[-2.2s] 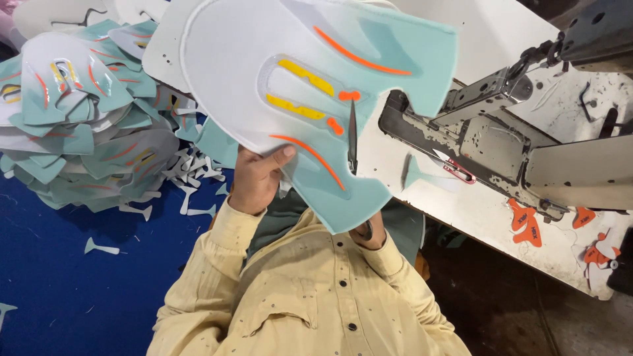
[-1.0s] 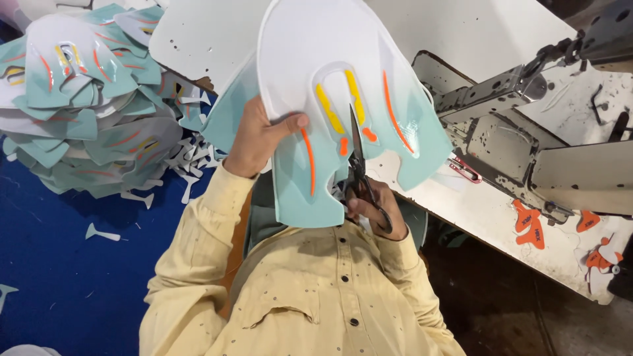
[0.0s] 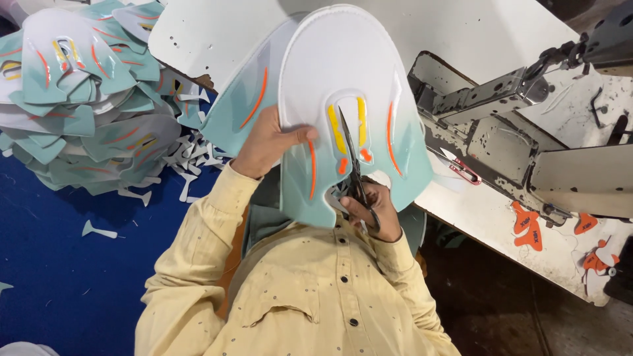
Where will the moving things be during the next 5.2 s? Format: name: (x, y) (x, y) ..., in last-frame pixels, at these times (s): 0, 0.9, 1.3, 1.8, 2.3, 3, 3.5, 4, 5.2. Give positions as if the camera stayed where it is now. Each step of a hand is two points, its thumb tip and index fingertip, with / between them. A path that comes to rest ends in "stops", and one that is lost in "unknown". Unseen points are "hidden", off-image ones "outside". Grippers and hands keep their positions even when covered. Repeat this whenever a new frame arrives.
black metal scissors: (356, 173) (359, 175) (358, 136) (358, 130) (363, 134) (358, 131) (365, 122) (363, 130) (362, 143)
white and mint shoe upper: (348, 124) (359, 152) (353, 152) (361, 148) (374, 143) (378, 125) (379, 108) (372, 119) (359, 162)
left hand: (316, 132)/(316, 113) (329, 144)/(327, 112) (326, 127)/(320, 96) (313, 129)/(310, 107) (311, 136)/(306, 109) (326, 152)/(318, 124) (342, 153)/(341, 124) (332, 137)/(334, 125) (320, 154)/(323, 137)
right hand: (343, 200)/(351, 209) (342, 205)/(339, 194) (343, 199)/(342, 187) (343, 198)/(341, 192) (342, 201)/(340, 200) (350, 209)/(348, 192) (350, 203)/(349, 190) (364, 207)/(362, 197) (363, 207)/(361, 202)

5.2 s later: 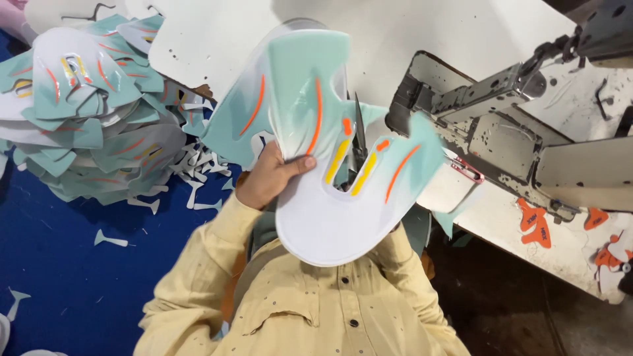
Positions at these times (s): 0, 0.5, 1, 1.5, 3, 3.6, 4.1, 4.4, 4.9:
black metal scissors: (359, 146) (349, 146) (342, 155) (339, 161) (350, 146) (356, 156) (355, 170) (353, 174) (352, 176)
white and mint shoe upper: (350, 168) (323, 174) (318, 183) (78, 36) (94, 83) stops
white and mint shoe upper: (249, 104) (249, 104) (249, 104) (249, 104) (293, 87) (301, 105) (324, 106) (337, 115) (339, 123)
left hand: (313, 161)/(316, 143) (296, 158)/(304, 134) (293, 166)/(300, 143) (142, 103)/(130, 86) (296, 160)/(288, 134) (298, 157)/(296, 138) (295, 142)/(292, 121) (296, 135)/(290, 111) (299, 143)/(294, 123)
right hand: (362, 210)/(360, 206) (362, 207)/(360, 205) (347, 191)/(345, 192) (333, 191)/(340, 200) (346, 209)/(339, 196) (346, 207)/(342, 194) (351, 207)/(349, 203) (347, 209)/(340, 202) (340, 209)/(341, 208)

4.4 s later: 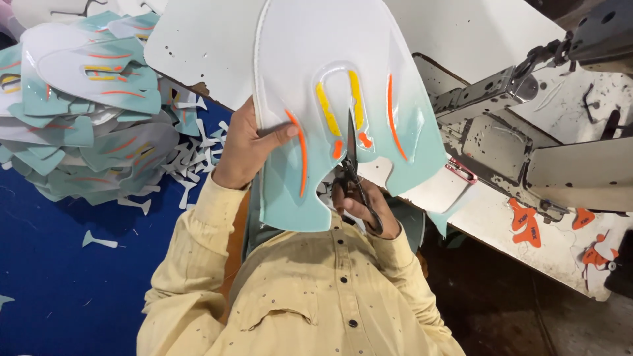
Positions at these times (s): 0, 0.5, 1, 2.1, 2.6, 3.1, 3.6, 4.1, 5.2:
black metal scissors: (353, 168) (352, 170) (348, 170) (346, 168) (352, 161) (358, 119) (356, 124) (356, 130) (362, 131)
white and mint shoe upper: (341, 104) (345, 113) (342, 125) (341, 141) (348, 146) (362, 139) (369, 132) (380, 136) (369, 119)
left hand: (297, 128)/(290, 104) (299, 136)/(295, 117) (301, 142)/(296, 129) (305, 129)/(301, 99) (308, 117)/(306, 93) (313, 138)/(313, 111) (313, 144)/(308, 116) (318, 142)/(313, 114) (327, 149)/(323, 124)
right hand: (346, 202)/(339, 197) (340, 203)/(341, 203) (338, 200)/(341, 206) (336, 205)/(337, 207) (338, 198)/(336, 183) (340, 196)/(337, 185) (341, 195)/(336, 188) (337, 197)/(331, 190) (357, 193)/(352, 172)

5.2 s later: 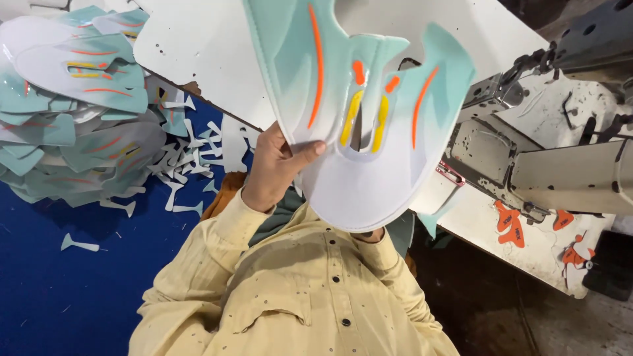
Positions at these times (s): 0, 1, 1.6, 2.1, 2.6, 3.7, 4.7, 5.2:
black metal scissors: (356, 133) (354, 131) (357, 144) (357, 148) (358, 153) (349, 154) (354, 157) (367, 160)
white and mint shoe upper: (365, 121) (357, 118) (361, 135) (361, 148) (357, 160) (321, 184) outside outside
left hand: (323, 149)/(320, 125) (313, 132)/(314, 115) (327, 147)/(326, 131) (327, 149)/(331, 138) (325, 155)/(329, 144) (300, 164)/(307, 145) unknown
right hand: (350, 194)/(345, 174) (364, 171)/(351, 155) (376, 192)/(367, 178) (382, 196)/(374, 184) (382, 195)/(376, 185) (370, 180)/(363, 172) (345, 187)/(345, 201) (355, 184)/(354, 196)

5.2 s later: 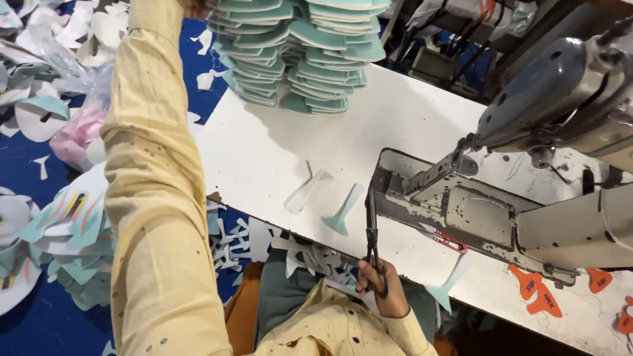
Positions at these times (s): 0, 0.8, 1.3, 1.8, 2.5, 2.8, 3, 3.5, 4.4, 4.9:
black metal scissors: (372, 237) (387, 241) (361, 250) (355, 240) (360, 237) (364, 230) (365, 235) (368, 243) (359, 254) (362, 255)
white and mint shoe upper: hidden (271, 162) (283, 163) (288, 168) (305, 183) (309, 180) (313, 186) (324, 197) (342, 202) (352, 219)
stack of white and mint shoe uppers: hidden (275, 218) (280, 209) (223, 216) stops
right hand: (364, 261)/(365, 272) (368, 264)/(370, 280) (351, 281)/(354, 277) (350, 283)/(345, 282) (351, 270)/(336, 258) (353, 290)/(347, 284) (349, 287)/(343, 276) (355, 271)/(339, 262) (351, 287)/(356, 289) (350, 285)/(354, 291)

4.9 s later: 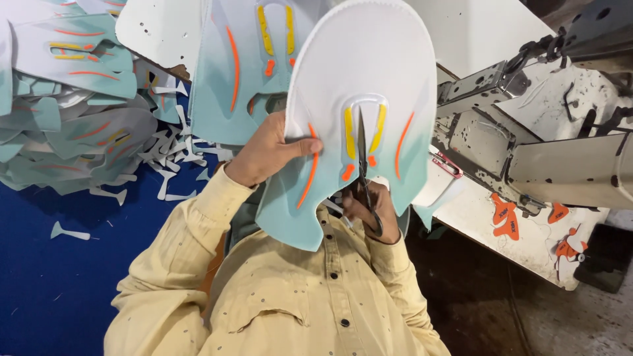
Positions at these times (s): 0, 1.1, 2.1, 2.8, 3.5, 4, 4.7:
black metal scissors: (363, 170) (368, 147) (366, 120) (367, 121) (367, 119) (366, 138) (367, 145)
white and mint shoe upper: (364, 129) (370, 144) (391, 128) (390, 114) (375, 111) (374, 138) (367, 154)
left hand: (320, 148)/(319, 137) (322, 118)/(328, 101) (310, 127)/(310, 86) (329, 138)/(327, 99) (330, 132)/(333, 125) (332, 150)/(336, 134) (328, 159)/(333, 149)
right hand: (346, 201)/(348, 206) (349, 188)/(347, 181) (340, 195)/(334, 194) (346, 181)/(354, 152) (365, 184)/(364, 161) (378, 191)/(369, 170) (371, 179)/(349, 161)

